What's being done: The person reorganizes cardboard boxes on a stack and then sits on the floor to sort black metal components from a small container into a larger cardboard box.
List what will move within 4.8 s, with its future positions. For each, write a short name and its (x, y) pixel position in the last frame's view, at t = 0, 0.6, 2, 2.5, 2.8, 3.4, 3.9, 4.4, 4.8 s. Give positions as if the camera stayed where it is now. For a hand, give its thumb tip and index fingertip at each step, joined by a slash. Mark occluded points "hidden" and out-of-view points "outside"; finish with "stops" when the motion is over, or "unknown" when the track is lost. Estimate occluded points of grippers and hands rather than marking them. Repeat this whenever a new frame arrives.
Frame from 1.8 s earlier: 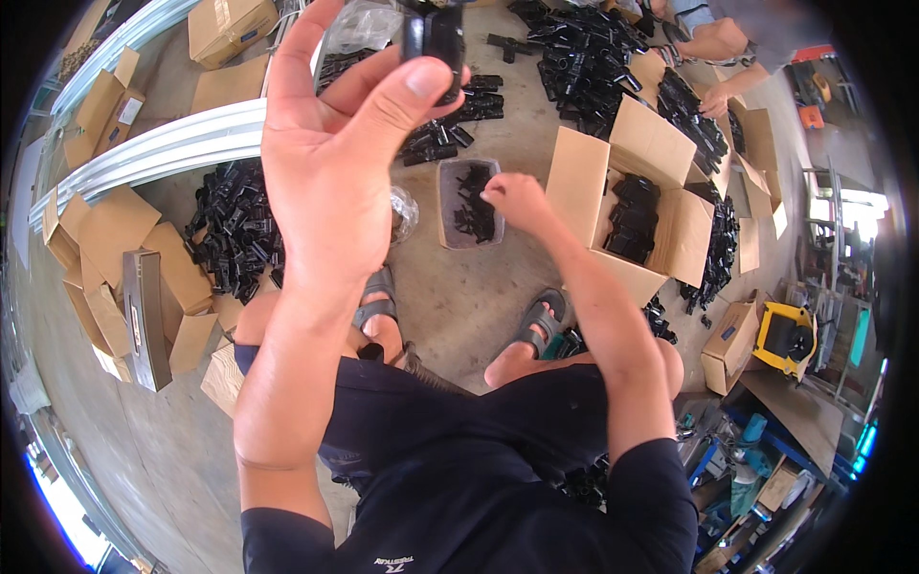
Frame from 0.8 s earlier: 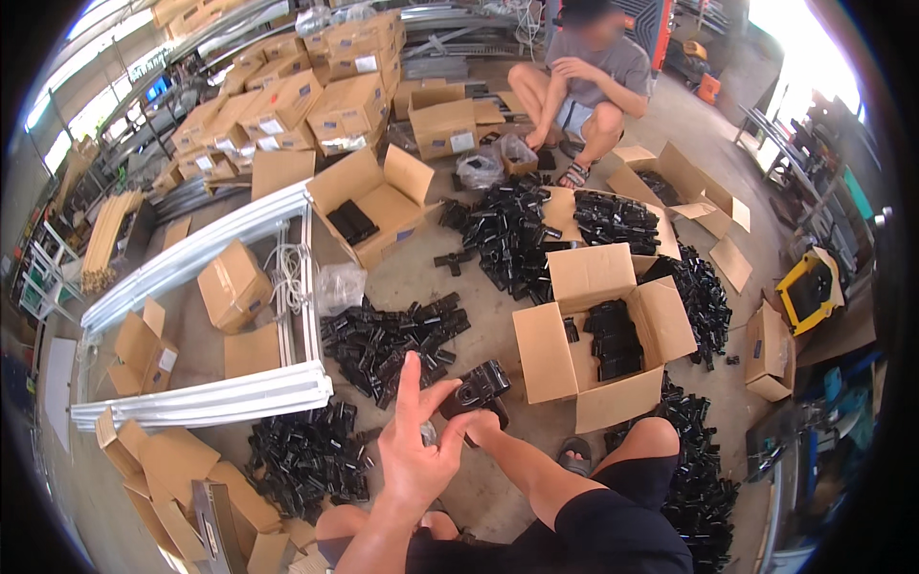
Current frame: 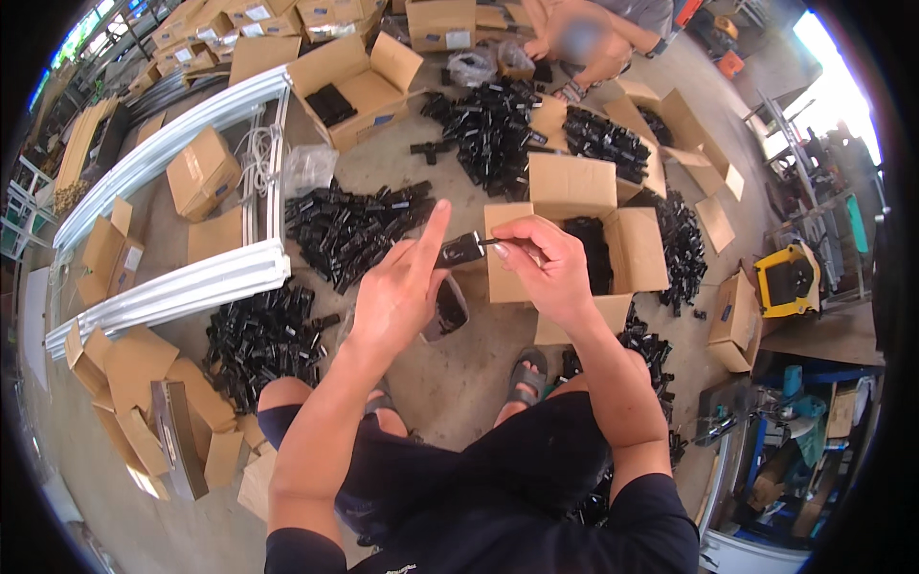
black metal pipe clamp: (459, 251) (465, 278) (450, 281) (452, 275) (453, 274) (447, 269) (317, 203) (343, 214) (377, 204)
black bolt: (492, 241) (471, 276) hidden (459, 271) hidden hidden hidden hidden hidden
left hand: (438, 275)/(440, 204) (447, 295)/(468, 230) (437, 298)/(445, 227) (437, 294)/(444, 224) (437, 293)/(449, 225) (437, 290)/(438, 222) (311, 229)/(309, 207) (344, 237)/(339, 215) (373, 232)/(367, 209)
right hand: (503, 243)/(500, 231) (476, 280)/(473, 272) (464, 277)/(462, 267) (467, 273)/(465, 262) (469, 277)/(467, 267) (465, 266)/(458, 251) (396, 321)/(401, 321) (387, 342)/(393, 337) (396, 321)/(395, 315)

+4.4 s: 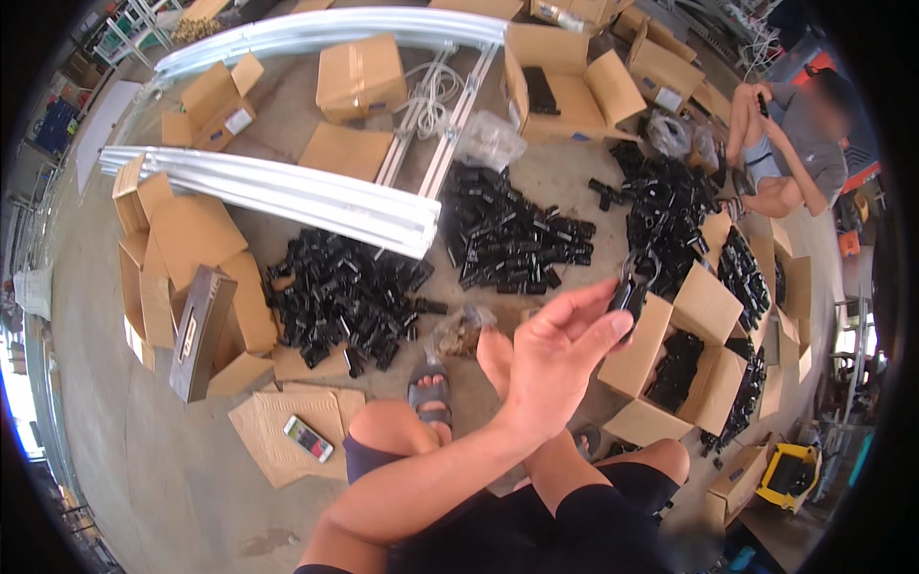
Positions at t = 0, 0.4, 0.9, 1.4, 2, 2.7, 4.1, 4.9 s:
black metal pipe clamp: (630, 291) (660, 302) (655, 334) (658, 339) (669, 342) stops
left hand: (622, 318)/(618, 283) (646, 330)/(643, 295) (641, 350)/(643, 328) (642, 351)/(647, 332) (651, 350)/(657, 331) (649, 355)/(655, 336) (648, 344)/(650, 324) (652, 348)/(656, 329)
right hand: (482, 350)/(488, 347) (507, 341)/(509, 334) (687, 353)/(689, 343) (676, 362)/(680, 349) (678, 360)/(684, 352) (674, 358)/(675, 362) stops

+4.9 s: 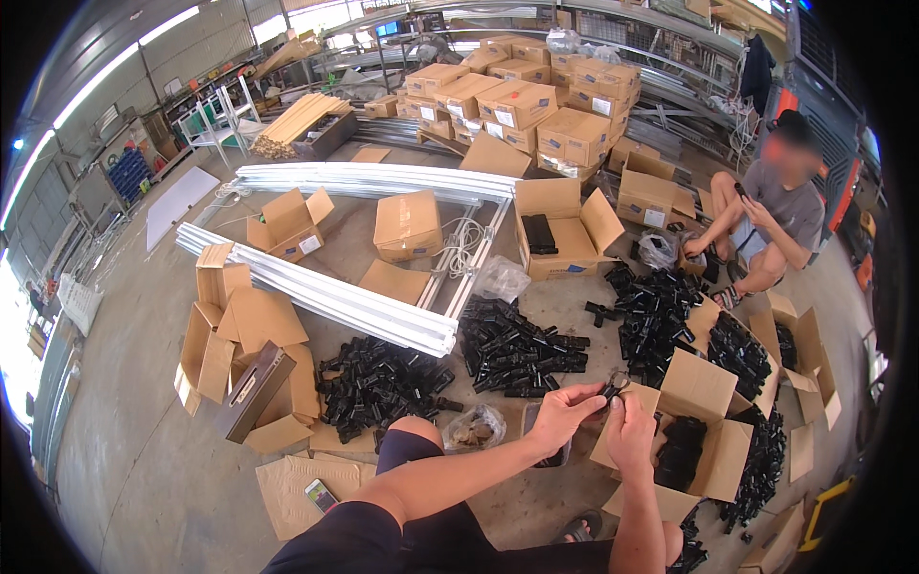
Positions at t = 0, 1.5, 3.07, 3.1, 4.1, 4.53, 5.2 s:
black metal pipe clamp: (613, 389) (611, 391) (483, 336) (472, 329) (415, 300) (400, 291) (382, 308)
left hand: (598, 399)/(603, 386) (596, 404)/(602, 390) (492, 358)/(497, 348) (501, 370)/(504, 361) (449, 393)/(451, 389) (389, 299)/(384, 300) (382, 311)/(376, 299)
right hand: (616, 399)/(619, 406) (614, 400)/(618, 411) (639, 397)/(648, 388) (641, 396)/(650, 388) (592, 417)/(596, 412) (528, 387)/(540, 349) (515, 387)/(525, 349)

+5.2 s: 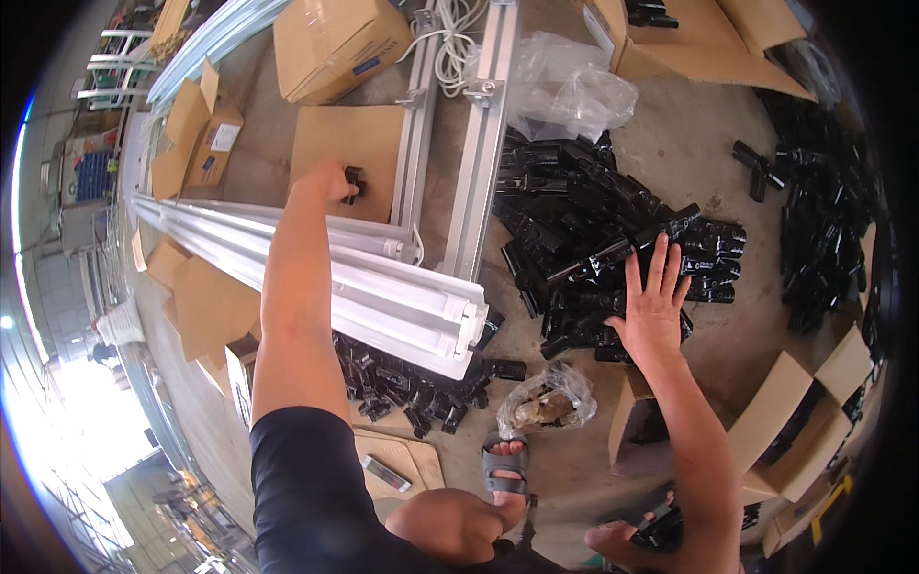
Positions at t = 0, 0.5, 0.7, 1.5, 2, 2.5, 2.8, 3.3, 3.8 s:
black metal pipe clamp: (352, 184) (354, 127) (271, 229) hidden hidden hidden hidden hidden hidden
black metal pipe clamp half: (790, 452) (790, 452) (790, 452) (790, 452) (790, 452) (788, 369) (763, 391) (748, 557) outside
black metal pipe clamp half: hidden hidden hidden hidden hidden hidden hidden (715, 546) outside
left hand: (353, 191)/(338, 170) (353, 144)/(337, 131) (284, 238)/(260, 212) unknown
right hand: (615, 320)/(635, 249) (620, 317)/(636, 247) (619, 312)/(637, 247) (502, 519)/(506, 508) (803, 430)/(802, 418) (768, 366)/(781, 351) (758, 386)/(764, 383) (733, 542)/(752, 517) outside

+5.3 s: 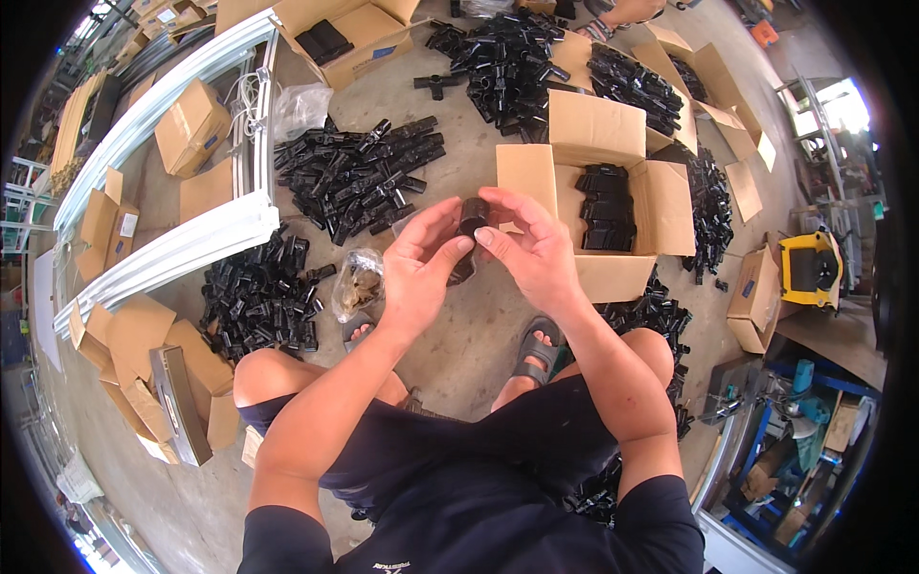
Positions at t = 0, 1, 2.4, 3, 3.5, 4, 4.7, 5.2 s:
black metal pipe clamp half: (471, 220) (488, 222) (408, 228) (453, 259) (458, 287) (447, 273) (194, 243) (247, 192)
black metal pipe clamp half: (477, 222) (489, 224) (437, 232) (459, 255) (457, 259) (455, 262) (278, 187) (339, 136)
black bolt: hidden hidden hidden (510, 221) (463, 262) hidden hidden hidden
left hand: (464, 241)/(454, 201) (475, 247)/(462, 198) (429, 258)/(403, 185) (434, 273)/(445, 221) (439, 281)/(458, 231) (436, 280)/(442, 233) (283, 217)/(274, 184) (357, 182)/(336, 154)
right hand: (482, 235)/(484, 196) (492, 232)/(492, 203) (432, 270)/(439, 267) (511, 227)/(504, 218) (470, 268)/(463, 259) (467, 260)/(466, 242) (386, 290)/(395, 285) (402, 276)/(404, 269)

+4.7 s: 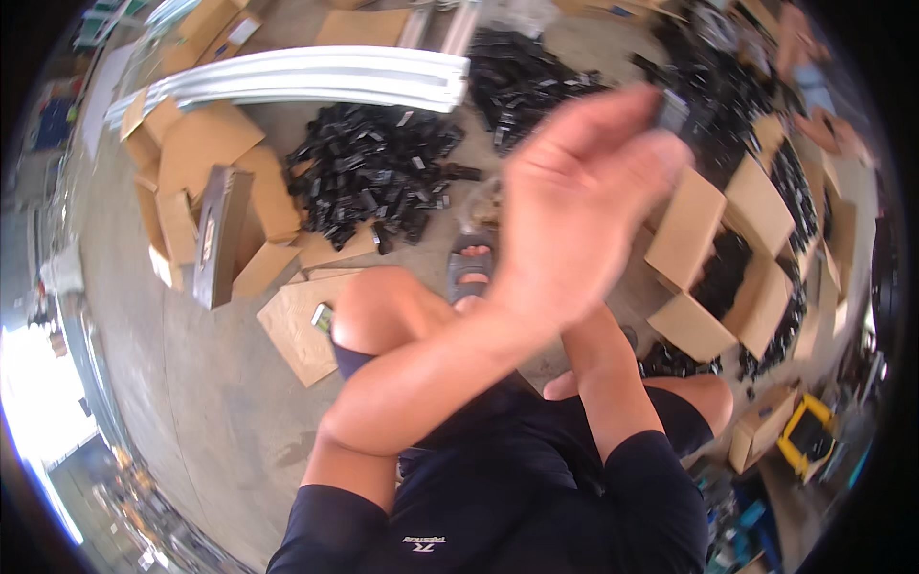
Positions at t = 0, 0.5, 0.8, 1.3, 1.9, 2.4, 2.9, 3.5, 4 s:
black metal pipe clamp half: (669, 112) (739, 134) (731, 134) (702, 141) (749, 235) (757, 248) (755, 254) (745, 252) (749, 249)
black metal pipe clamp half: (673, 115) (747, 135) (738, 131) (707, 144) (751, 242) (758, 254) (757, 260) (747, 258) (751, 255)
small metal nut: hidden hidden hidden hidden (755, 250) (760, 266) (761, 270) hidden hidden
left hand: (670, 151)/(650, 99) (730, 181)/(724, 138) (737, 183)/(730, 152) (689, 157)/(673, 120) (733, 248)/(737, 221) (740, 258)/(745, 232) (736, 264)/(743, 242) (732, 265)/(736, 239) (733, 260)/(735, 235)
right hand: (514, 224)/(523, 224) (526, 217)/(531, 212) (526, 209)/(533, 207) (654, 179)/(648, 175) (754, 259)/(763, 246) (761, 273)/(770, 265) (755, 283)/(769, 275) (750, 274)/(752, 280) (757, 273)/(755, 279)

